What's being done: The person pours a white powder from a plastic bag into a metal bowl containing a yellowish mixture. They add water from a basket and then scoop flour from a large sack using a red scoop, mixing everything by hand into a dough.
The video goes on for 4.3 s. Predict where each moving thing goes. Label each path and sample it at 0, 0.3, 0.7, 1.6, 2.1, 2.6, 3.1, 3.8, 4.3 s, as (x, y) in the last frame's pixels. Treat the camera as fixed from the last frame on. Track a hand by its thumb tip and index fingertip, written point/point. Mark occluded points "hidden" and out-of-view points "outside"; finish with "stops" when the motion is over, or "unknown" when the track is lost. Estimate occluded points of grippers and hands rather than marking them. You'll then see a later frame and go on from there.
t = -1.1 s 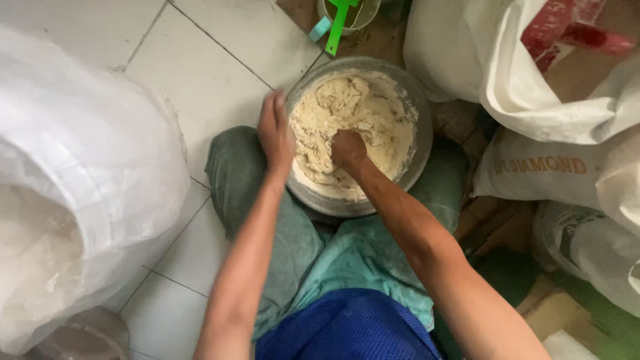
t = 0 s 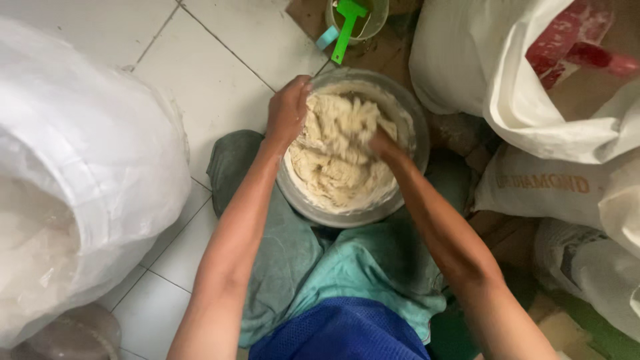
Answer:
pale yellow dough: (342, 146) (342, 161) (345, 155) (341, 141) (343, 163) (342, 153) (348, 139) (340, 151) (345, 163)
left hand: (307, 84)/(310, 80) (327, 86)/(329, 84) (326, 89)/(327, 84) (311, 87)/(317, 70) (340, 89)/(344, 77) (330, 89)/(330, 77) (297, 108)/(295, 91) (335, 84)/(341, 72) (296, 120)/(297, 111)
right hand: (347, 142)/(345, 130) (350, 206)/(349, 202) (327, 176)/(328, 177) (344, 115)/(346, 103) (354, 206)/(352, 204) (330, 176)/(332, 175) (358, 156)/(360, 138) (349, 172)/(338, 155) (331, 197)/(333, 199)

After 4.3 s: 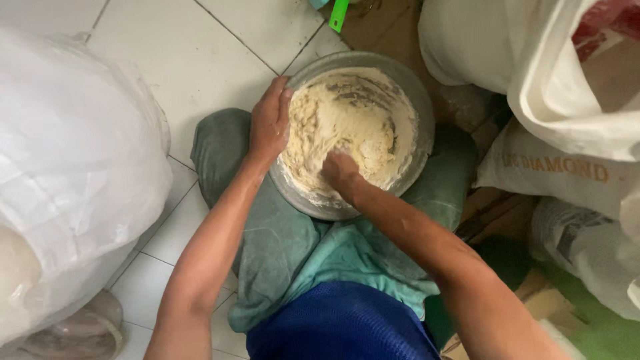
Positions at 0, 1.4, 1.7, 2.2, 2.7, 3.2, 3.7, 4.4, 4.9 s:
round metal mixing bowl: (351, 135) (348, 131) (350, 132) (350, 136) (354, 121) (344, 121) (348, 134) (348, 129) (348, 112)
pale yellow dough: (342, 135) (337, 126) (333, 136) (337, 119) (344, 106) (327, 117) (334, 146) (333, 119) (338, 109)
left hand: (286, 92)/(288, 81) (324, 49)/(327, 37) (324, 58)/(326, 46) (286, 72)/(285, 57) (291, 67)/(291, 51) (326, 35)/(333, 27) (340, 50)/(345, 34) (273, 108)/(266, 87) (299, 54)/(300, 31)
right hand: (327, 172)/(329, 174) (332, 147)/(330, 131) (330, 182)/(321, 173) (324, 147)/(327, 147) (354, 120)/(362, 104) (331, 108)/(322, 88) (330, 180)/(322, 175) (329, 159)/(329, 145) (352, 84)/(353, 65)

